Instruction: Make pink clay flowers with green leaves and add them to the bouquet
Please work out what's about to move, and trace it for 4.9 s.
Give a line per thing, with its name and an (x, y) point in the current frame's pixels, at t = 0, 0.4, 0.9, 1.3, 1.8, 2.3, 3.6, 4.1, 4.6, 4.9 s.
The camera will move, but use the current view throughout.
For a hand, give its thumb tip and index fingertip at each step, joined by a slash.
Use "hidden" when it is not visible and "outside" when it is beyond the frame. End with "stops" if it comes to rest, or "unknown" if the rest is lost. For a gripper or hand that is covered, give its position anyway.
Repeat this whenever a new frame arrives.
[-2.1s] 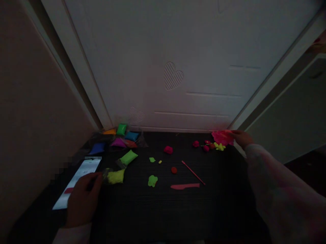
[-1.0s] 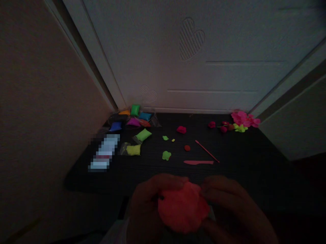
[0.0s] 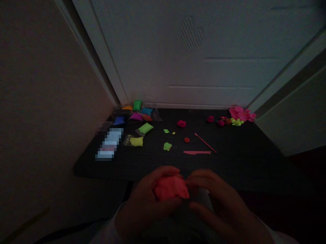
large coral clay lump: (171, 188) (178, 198) (175, 205) (162, 183) (156, 173) (161, 173) hidden (240, 100) (180, 113) (169, 116)
small coral clay piece: hidden hidden (201, 204) (195, 165) (177, 147) stops
left hand: (181, 201)/(179, 173) (186, 199)/(187, 196) (182, 214)/(171, 200) (164, 182)/(164, 170) (157, 176)/(158, 161) (169, 179)/(165, 163) unknown
right hand: (192, 204)/(186, 185) (188, 206)/(186, 199) (202, 188)/(202, 200) (192, 164)/(191, 162) (177, 147)/(173, 142) (185, 154)/(181, 146) unknown

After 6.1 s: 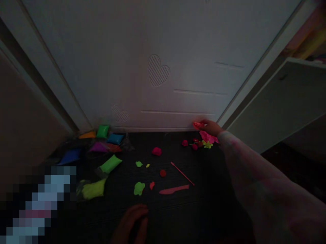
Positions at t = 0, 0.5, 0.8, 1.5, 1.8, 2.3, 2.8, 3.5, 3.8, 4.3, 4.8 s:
large coral clay lump: (198, 125) (197, 132) (196, 132) (194, 126) (156, 199) outside (145, 242) outside outside outside outside
right hand: (197, 127)/(198, 125) (198, 133)/(198, 130) (197, 133)/(198, 131) (191, 130)/(190, 126) (166, 207)/(154, 197) outside/(149, 231) outside/(146, 233) outside outside/(145, 226) outside unknown

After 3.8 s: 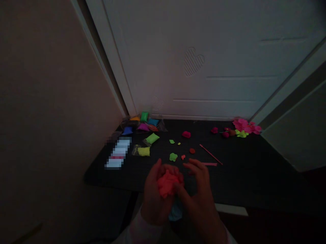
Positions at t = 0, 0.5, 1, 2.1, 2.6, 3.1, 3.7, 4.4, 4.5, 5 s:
large coral clay lump: (169, 184) (168, 182) (188, 185) (186, 178) (193, 170) (198, 163) (260, 143) (257, 142) (256, 141) (251, 140)
magenta clay flower with green leaves in brown pot: (229, 131) (229, 131) (229, 131) (229, 131) (229, 131) (229, 131) (229, 131) (231, 128) (232, 126) (204, 159)
left hand: (162, 159)/(172, 171) (160, 155)/(168, 172) (171, 177)/(187, 164) unknown
right hand: (178, 181)/(184, 166) (189, 185)/(186, 174) unknown

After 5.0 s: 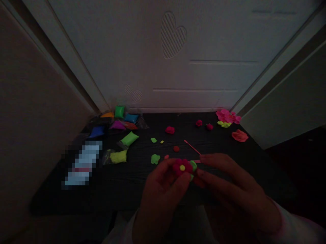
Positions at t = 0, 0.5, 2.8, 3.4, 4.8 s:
magenta clay flower with green leaves in brown pot: (187, 169) (191, 193) (174, 233) (184, 231) (176, 189)
left hand: (190, 172)/(187, 162) (189, 194)/(193, 191) (193, 227)/(170, 194) (182, 231)/(145, 181) (172, 198)/(154, 173)
right hand: (210, 180)/(196, 175) (202, 207)/(200, 180) (213, 234)/(236, 222) (190, 236)/(192, 210) (181, 198)/(181, 192)

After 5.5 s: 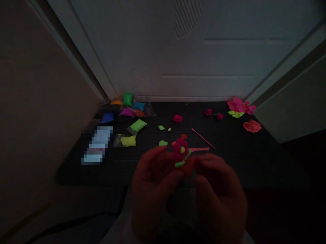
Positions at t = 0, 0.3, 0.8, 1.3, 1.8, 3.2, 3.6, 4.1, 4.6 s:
magenta clay flower with green leaves in brown pot: (182, 156) (187, 162) (188, 163) (185, 150) (184, 157) (174, 163) (174, 161) (172, 163) (172, 164)
left hand: (181, 170)/(165, 148) (176, 169)/(163, 153) (180, 169)/(182, 161) (180, 163)/(177, 158) (180, 172)/(182, 161) (180, 180)/(175, 162) (182, 180)/(174, 164) (180, 179)/(174, 164) (179, 182)/(173, 167)
right hand: (192, 176)/(199, 165) (188, 174)/(194, 169) (189, 170)/(189, 165) (187, 165)/(185, 151) (181, 176)/(188, 159) (183, 181)/(182, 173) (184, 183)/(181, 175) (185, 185)/(179, 178) (186, 187)/(180, 182)

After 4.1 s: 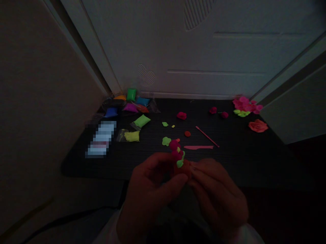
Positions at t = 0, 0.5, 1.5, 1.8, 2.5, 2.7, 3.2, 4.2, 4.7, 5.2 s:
magenta clay flower with green leaves in brown pot: (179, 158) (178, 159) (191, 170) (193, 170) (192, 165) (192, 161) (191, 152) (187, 148) (183, 151) (182, 159)
left hand: (187, 174)/(181, 159) (186, 176)/(179, 161) (188, 190)/(186, 168) (191, 191)/(187, 169) (183, 176)/(187, 162) (185, 170)/(186, 162) (187, 165)/(181, 150) (184, 161)/(189, 157) (177, 160)/(182, 158) (178, 168)/(173, 150)
right hand: (191, 180)/(186, 172) (192, 183)/(187, 177) (202, 182)/(195, 179) (205, 189)/(195, 184) (193, 176)/(194, 173) (194, 170)/(192, 169) (190, 168)/(195, 158) (190, 171)/(189, 162) (186, 175)/(188, 164) (189, 175)/(193, 164)

